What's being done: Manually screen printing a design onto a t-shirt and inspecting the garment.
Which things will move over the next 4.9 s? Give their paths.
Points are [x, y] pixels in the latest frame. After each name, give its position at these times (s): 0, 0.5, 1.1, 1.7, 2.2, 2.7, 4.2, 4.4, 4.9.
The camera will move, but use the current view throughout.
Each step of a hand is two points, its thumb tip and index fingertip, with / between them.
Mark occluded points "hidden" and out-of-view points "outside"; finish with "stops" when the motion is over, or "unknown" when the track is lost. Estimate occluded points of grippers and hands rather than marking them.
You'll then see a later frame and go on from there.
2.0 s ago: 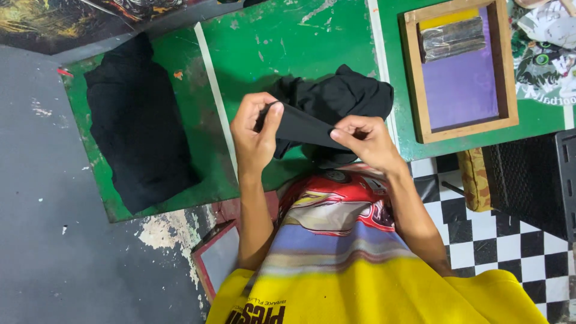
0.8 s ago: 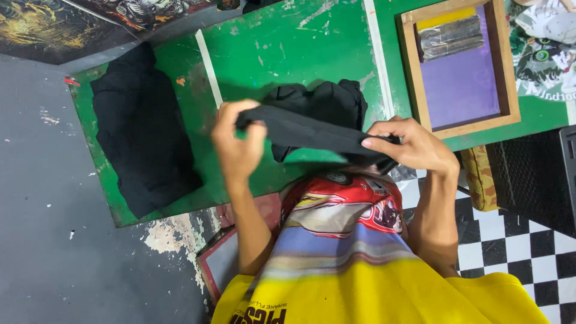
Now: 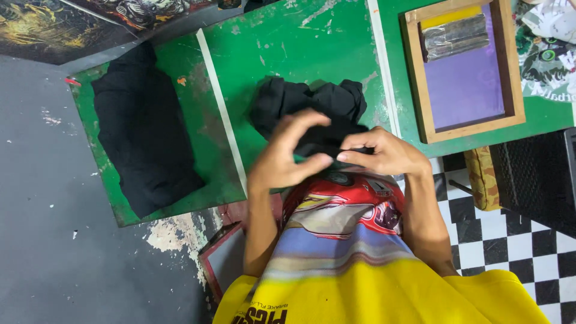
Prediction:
black t-shirt: [313, 112] [314, 119] [312, 123] [311, 121] [310, 129] [313, 121] [317, 127] [320, 129] [312, 127]
left hand: [328, 161]/[327, 122] [309, 167]/[309, 138] [310, 179]/[299, 182] [310, 175]/[304, 178] [284, 183]/[276, 190] [307, 169]/[299, 180] [306, 180]/[288, 189] [306, 183]/[283, 191] [302, 173]/[286, 186]
right hand: [340, 158]/[340, 161] [337, 161]/[337, 168] [362, 136]/[362, 142] [321, 169]/[319, 162] [363, 118]/[367, 116] [306, 179]/[299, 153] [343, 141]/[347, 141] [358, 129]/[364, 128] [315, 172]/[307, 125]

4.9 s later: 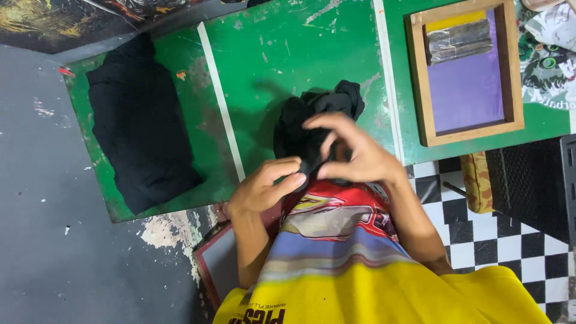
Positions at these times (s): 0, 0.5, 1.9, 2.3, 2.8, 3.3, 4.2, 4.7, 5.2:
black t-shirt: [315, 128] [319, 131] [311, 146] [300, 135] [308, 142] [317, 142] [317, 141] [318, 138] [311, 136]
left hand: [303, 174]/[286, 186] [300, 166]/[291, 183] [289, 173]/[276, 191] [305, 159]/[303, 175] [309, 164]/[299, 182] [313, 170]/[300, 186] [318, 172]/[305, 184] [314, 168]/[303, 179] [320, 164]/[307, 180]
right hand: [317, 173]/[310, 126] [338, 140]/[343, 141] [363, 116]/[374, 121] [306, 171]/[313, 163] [334, 139]/[343, 142] [365, 109]/[376, 115] [359, 123]/[371, 123] [363, 116]/[373, 88] [332, 154]/[342, 154]

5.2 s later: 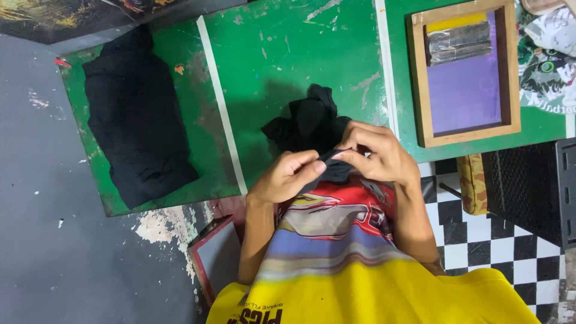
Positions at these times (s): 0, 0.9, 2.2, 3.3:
black t-shirt: [313, 135] [340, 116] [315, 159] [312, 195]
left hand: [321, 164]/[308, 180] [296, 127]/[301, 112] [293, 152]/[297, 152] [253, 202]/[238, 178]
right hand: [334, 154]/[344, 154] [418, 79]/[422, 89] [335, 184]/[334, 131] [394, 196]/[402, 183]

